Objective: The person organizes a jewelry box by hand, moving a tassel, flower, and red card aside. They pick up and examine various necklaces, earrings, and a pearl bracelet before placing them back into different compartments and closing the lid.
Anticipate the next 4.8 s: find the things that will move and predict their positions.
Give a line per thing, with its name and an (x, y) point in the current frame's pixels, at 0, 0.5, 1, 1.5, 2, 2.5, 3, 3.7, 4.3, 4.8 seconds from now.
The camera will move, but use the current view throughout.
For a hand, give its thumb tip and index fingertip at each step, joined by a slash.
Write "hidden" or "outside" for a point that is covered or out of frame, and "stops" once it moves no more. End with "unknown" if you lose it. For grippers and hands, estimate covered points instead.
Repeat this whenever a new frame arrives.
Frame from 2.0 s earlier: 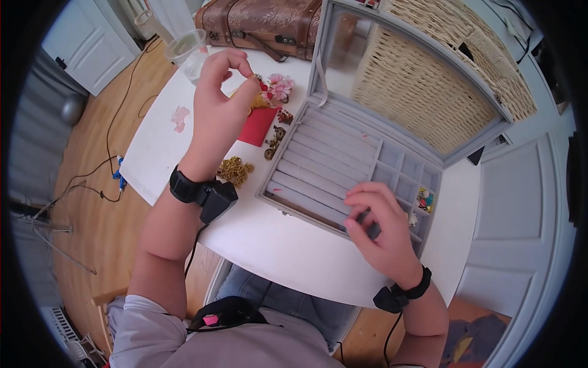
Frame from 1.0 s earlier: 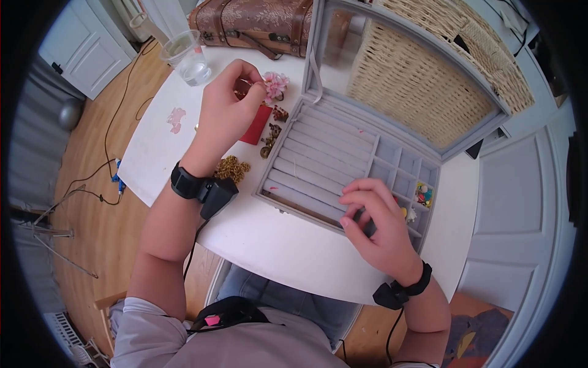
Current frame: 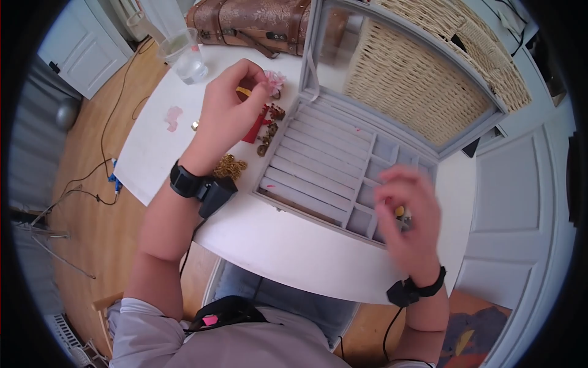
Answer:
red, blue and yellow pom-pom earring: (396, 210) (393, 207) (378, 199) (328, 160) (264, 86) (275, 97) stops
hoop earring with yellow and teal tassels: (421, 191) (421, 191) (421, 191) (421, 191) (421, 191) (420, 190) (424, 185) (348, 208) (347, 213) (255, 77)
left hand: (262, 85)/(262, 84) (279, 99)/(278, 98) (315, 159)/(324, 143) (320, 176)/(326, 153) (265, 94)/(260, 80) (266, 102)/(275, 87) (263, 95)/(272, 85) (332, 212)/(345, 199) (331, 209)/(347, 202) (259, 93)/(264, 80)
right hand: (376, 208)/(379, 194) (398, 222)/(407, 208) (382, 216)/(387, 197) (400, 195)/(402, 180) (428, 193)/(429, 183) (425, 199)/(433, 193) (433, 187)/(437, 185) (371, 213)/(372, 196) (427, 200)/(432, 194) (430, 192)/(436, 187)

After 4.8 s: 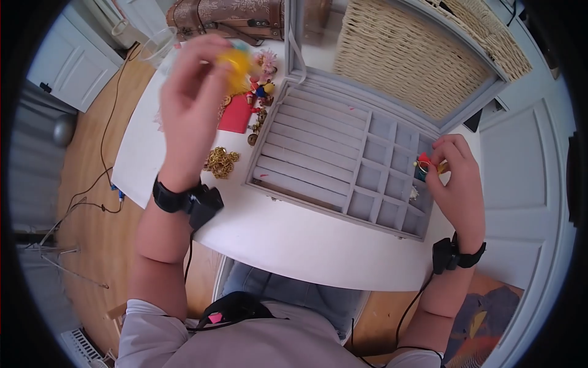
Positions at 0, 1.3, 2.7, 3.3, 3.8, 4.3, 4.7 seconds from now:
hoop earring with yellow and teal tassels: (236, 64) (232, 137) stops
hoop earring with red, teal and yellow tassels: (426, 166) (352, 192) (235, 84) stops
left hand: (238, 79)/(241, 65) (335, 210)/(340, 193) (222, 53)/(229, 47) (234, 67)/(235, 66) (243, 73)/(243, 73) (255, 82)/(255, 83) (260, 84)/(258, 83)
right hand: (434, 169)/(440, 163) (367, 192)/(373, 182) (426, 221)/(428, 210) (429, 209)/(428, 205) (423, 197)/(428, 195) (429, 196)/(429, 193) (421, 199)/(421, 190)

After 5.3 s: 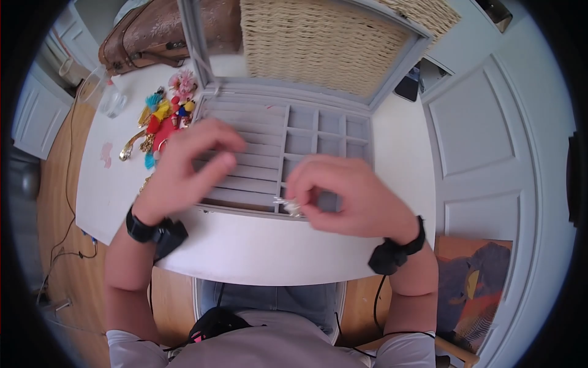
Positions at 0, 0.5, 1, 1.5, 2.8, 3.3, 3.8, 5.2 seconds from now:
pearl bracelet with white charm: (290, 206) (266, 188) (269, 189) (271, 192) (269, 193) stops
left hand: (232, 161)/(234, 148) (254, 199)/(258, 185) (251, 195)/(258, 188) (252, 198)/(256, 189) (254, 199)/(258, 192) (257, 198)/(262, 187) (257, 202)/(258, 193) (254, 200)/(255, 192)
right hand: (306, 206)/(304, 196) (276, 203)/(277, 187) (276, 196)/(273, 181) (274, 197)/(275, 187) (273, 201)/(272, 189) (273, 200)/(274, 186) stops

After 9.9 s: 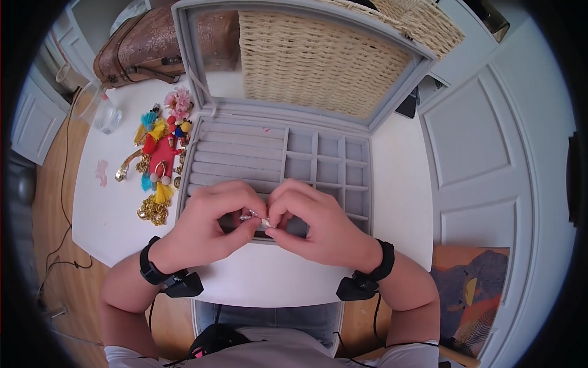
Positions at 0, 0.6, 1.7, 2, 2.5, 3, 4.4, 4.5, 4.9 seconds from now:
pearl bracelet with white charm: (260, 220) (257, 216) (256, 212) (255, 211) (253, 209) (257, 215) (264, 227) stops
left hand: (252, 222)/(259, 216) (247, 217)/(248, 208) (241, 211)/(244, 204) (239, 210)/(243, 202) (238, 210)/(242, 197) (241, 216)/(249, 202) (248, 227)/(259, 214) stops
right hand: (272, 231)/(277, 221) (272, 230)/(277, 218) (269, 233)/(268, 201) (272, 233)/(266, 202) (273, 233)/(266, 203) (271, 229)/(266, 201) (277, 232)/(276, 214) (276, 232)/(279, 215) (276, 234)/(283, 218)

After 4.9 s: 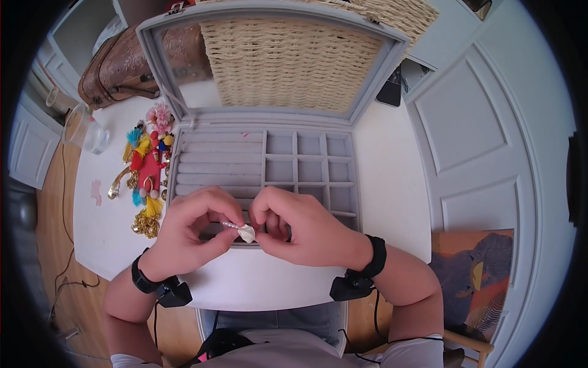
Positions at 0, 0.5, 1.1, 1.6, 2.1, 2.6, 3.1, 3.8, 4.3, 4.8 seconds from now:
pearl bracelet with white charm: (245, 233) (243, 228) (244, 228) (244, 229) (243, 224) (242, 221) (237, 223) (233, 223) (237, 221) (245, 220)
left hand: (232, 232)/(238, 219) (230, 231)/(237, 216) (230, 228)/(236, 216) (230, 228)/(237, 216) (230, 224)/(234, 213) (226, 219)/(232, 209) (221, 216)/(230, 207) (219, 213)/(228, 206) (222, 217)/(229, 210) (223, 215)/(229, 209)
right hand: (259, 238)/(264, 222) (258, 239)/(260, 219) (257, 241)/(256, 223) (262, 242)/(256, 228) (255, 240)/(255, 232) (255, 238)/(257, 230) (256, 237)/(255, 229) (256, 237)/(259, 226) (256, 230)/(249, 215) (253, 235)/(257, 224)

